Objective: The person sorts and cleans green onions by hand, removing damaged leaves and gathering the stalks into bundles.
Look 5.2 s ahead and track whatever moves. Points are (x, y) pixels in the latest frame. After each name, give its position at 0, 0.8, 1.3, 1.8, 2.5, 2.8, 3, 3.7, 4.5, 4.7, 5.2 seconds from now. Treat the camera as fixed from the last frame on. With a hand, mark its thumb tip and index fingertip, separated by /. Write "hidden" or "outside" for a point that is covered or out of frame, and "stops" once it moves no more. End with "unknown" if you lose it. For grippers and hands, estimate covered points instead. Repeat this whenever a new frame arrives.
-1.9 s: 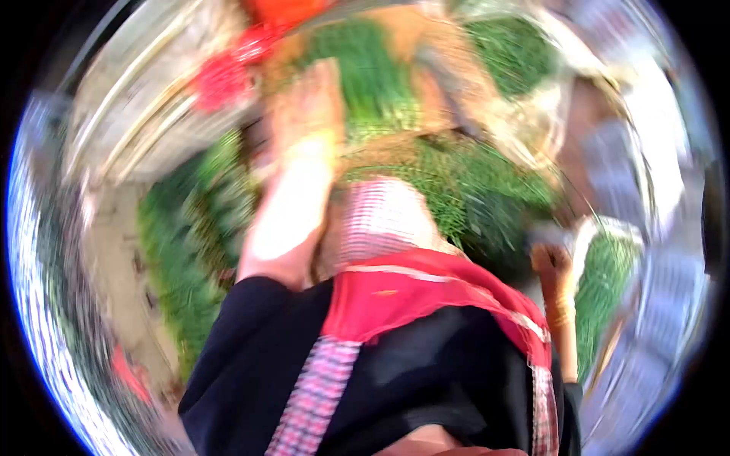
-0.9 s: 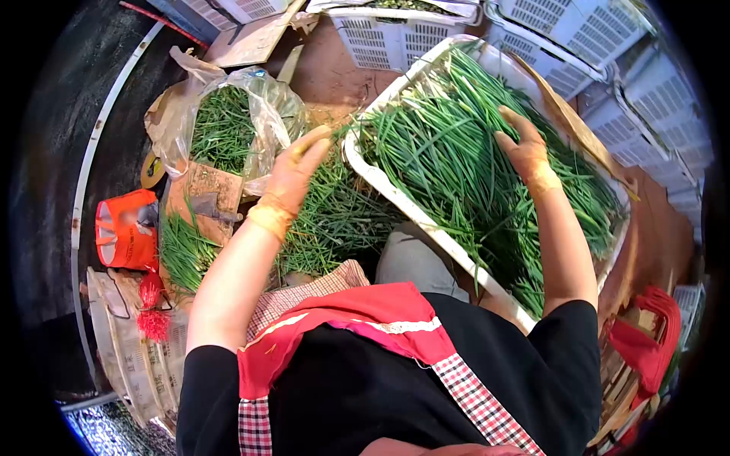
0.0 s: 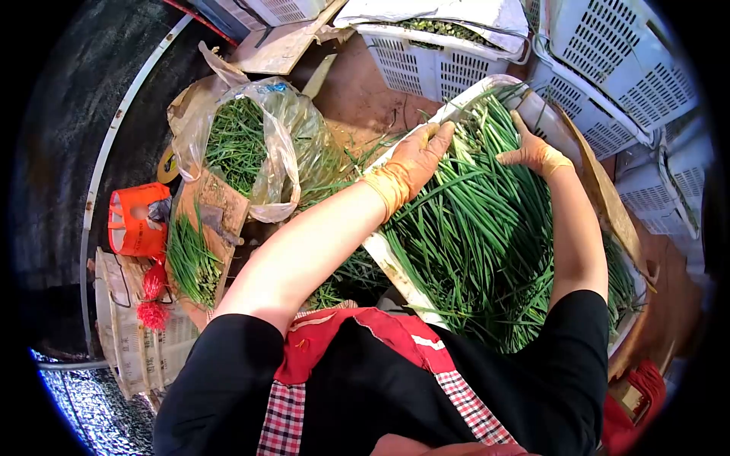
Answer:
bunch of green onions: hidden hidden hidden hidden (455, 196) (442, 210) (442, 220) (437, 220) (412, 234) (403, 241) (484, 266)
left hand: (452, 129)/(443, 127) (463, 143)/(434, 112) (520, 76)/(515, 81) (515, 58)/(486, 71) (402, 180)/(412, 199) (398, 180)/(423, 174) (404, 154)/(428, 175) (365, 145)/(378, 140) (346, 176)/(392, 168) (348, 199)/(391, 192) (467, 348)/(444, 224)
right hand: (497, 164)/(514, 114) (511, 151)/(497, 138) (507, 178)/(518, 125) (507, 154)/(517, 122) (452, 183)/(468, 153) (414, 206)/(426, 164) (405, 222)/(429, 163) (422, 204)/(425, 173) (393, 245)/(392, 205) (390, 265)/(410, 178) (470, 280)/(487, 226)

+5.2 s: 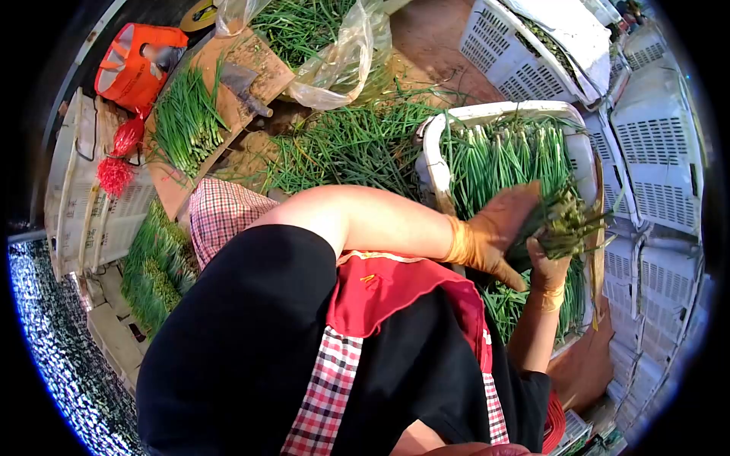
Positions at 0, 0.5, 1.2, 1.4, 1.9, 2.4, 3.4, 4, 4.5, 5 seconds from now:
bunch of green onions: (547, 234) (622, 214) (288, 138) (265, 142) (260, 150) (268, 207) (205, 21) (171, 43) (156, 95) (165, 105)
left hand: (515, 293)/(542, 190) (646, 227)/(668, 158) (287, 86)/(311, 71) (264, 104)/(296, 93) (269, 214)/(281, 201) (275, 227)/(285, 219) (225, 41)/(197, 11) (155, 16)/(162, 3) (133, 58)/(144, 44) (133, 60)/(124, 52)
right hand: (524, 240)/(551, 207) (692, 130)/(630, 56) (245, 176)/(272, 105) (236, 191)/(247, 131) (233, 156)/(239, 140) (277, 201)/(228, 153) (182, 38)/(194, 19) (165, 50)/(170, 36) (257, 129)/(263, 110) (369, 180)/(385, 152)

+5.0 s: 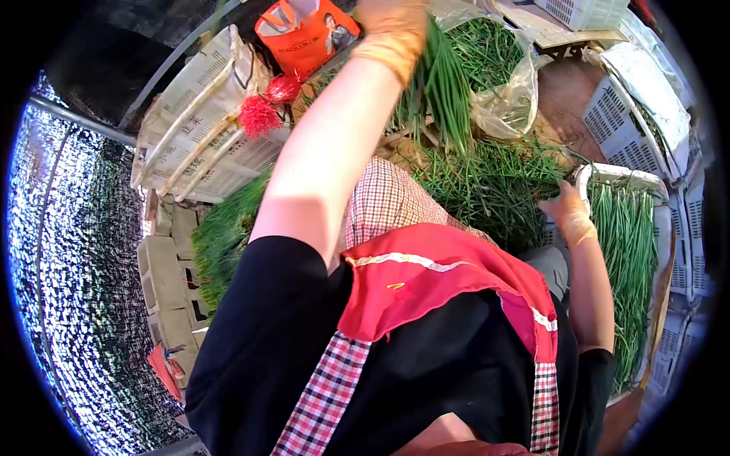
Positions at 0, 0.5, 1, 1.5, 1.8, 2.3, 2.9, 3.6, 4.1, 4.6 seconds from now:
bunch of green onions: (436, 63) (493, 78) (512, 77) (528, 90) (475, 114) (476, 141) (522, 96) (424, 192) (416, 195) (410, 195)
left hand: (427, 11)/outside outside (533, 36)/(513, 22) (547, 63)/(542, 37) outside (441, 143)/(444, 131) (496, 20)/(521, 18) (372, 218)/(371, 199) (366, 231)/(357, 210) (357, 236)/(347, 217)
right hand: (543, 196)/(554, 179) (554, 143)/(578, 120) (592, 120)/(607, 102) (512, 109)/(526, 64) (510, 122)/(501, 100) (499, 168)/(501, 139) (550, 209)/(564, 190) (490, 190)/(477, 182) (531, 178)/(529, 155) (523, 179)/(524, 152)

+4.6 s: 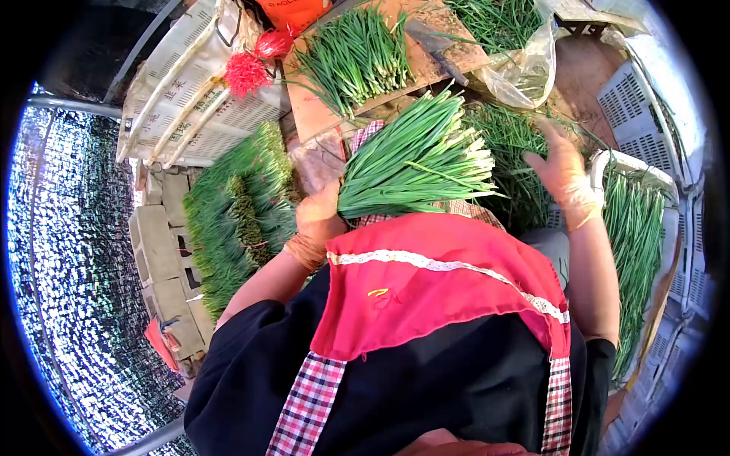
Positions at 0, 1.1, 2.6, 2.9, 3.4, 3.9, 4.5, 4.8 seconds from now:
left hand: (349, 206)/(339, 185) (351, 209)/(342, 177) (355, 205)/(351, 176) (353, 205)/(348, 179) (360, 211)/(348, 180) (366, 213)/(350, 176) (358, 214)/(342, 183) (355, 205)/(346, 180)
right hand: (540, 157)/(544, 127) (586, 132)/(592, 125) (519, 158)/(526, 143) (469, 162)/(466, 154) (469, 167)/(479, 168) (528, 164)/(527, 140) (513, 189)/(500, 174) (518, 193)/(526, 173)

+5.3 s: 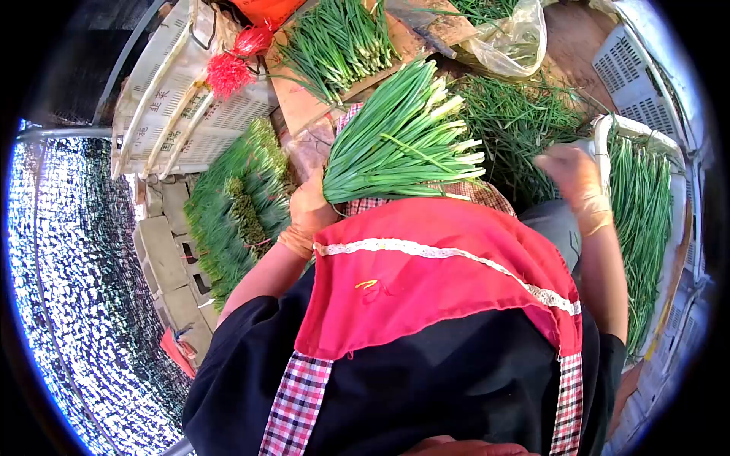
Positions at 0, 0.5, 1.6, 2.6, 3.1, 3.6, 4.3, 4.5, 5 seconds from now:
bunch of green onions: (394, 140) (393, 143) (392, 143) (394, 144) (390, 145) (396, 148) (393, 147) (388, 149) (369, 152)
left hand: (347, 189)/(341, 162) (343, 188)/(336, 163) (345, 186)/(333, 176) (342, 195)/(335, 170) (343, 192)/(335, 175) (344, 191)/(334, 177) (342, 187)/(333, 177) (341, 186)/(334, 176) (336, 185)/(315, 146)
right hand: (547, 162)/(547, 158) (481, 175)/(470, 173) (490, 170)/(490, 147) (472, 123)/(465, 113) (447, 139)/(434, 127) (541, 105)/(544, 100) (590, 80)/(600, 74) (459, 133)/(441, 107) (386, 160)/(376, 154)

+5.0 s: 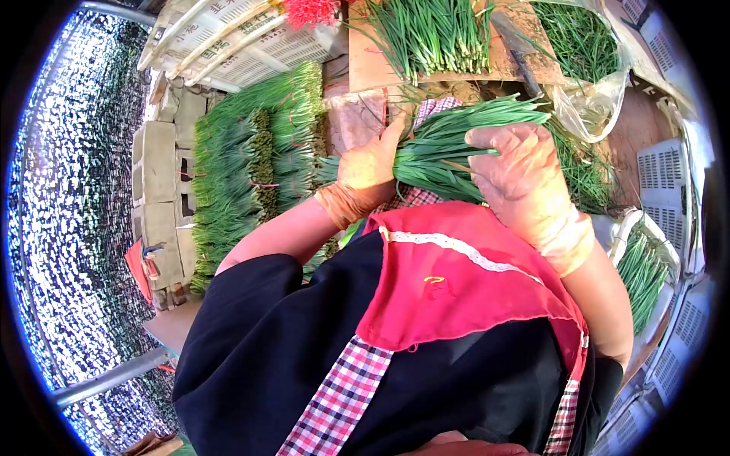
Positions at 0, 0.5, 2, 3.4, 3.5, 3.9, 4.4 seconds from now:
bunch of green onions: (451, 148) (447, 157) (467, 155) (466, 154) (466, 153) (464, 153) (457, 151)
left hand: (404, 166)/(400, 117) (407, 163)/(396, 111) (400, 172)/(395, 154) (403, 181)/(403, 150) (402, 180)/(403, 149) (398, 174)/(397, 150) (399, 161)/(410, 144)
right hand: (491, 172)/(487, 162) (473, 156)/(465, 160) (622, 203)/(622, 203) (606, 176)/(608, 175) (622, 200)/(628, 195) (571, 150)/(566, 142) (569, 169)/(568, 171)

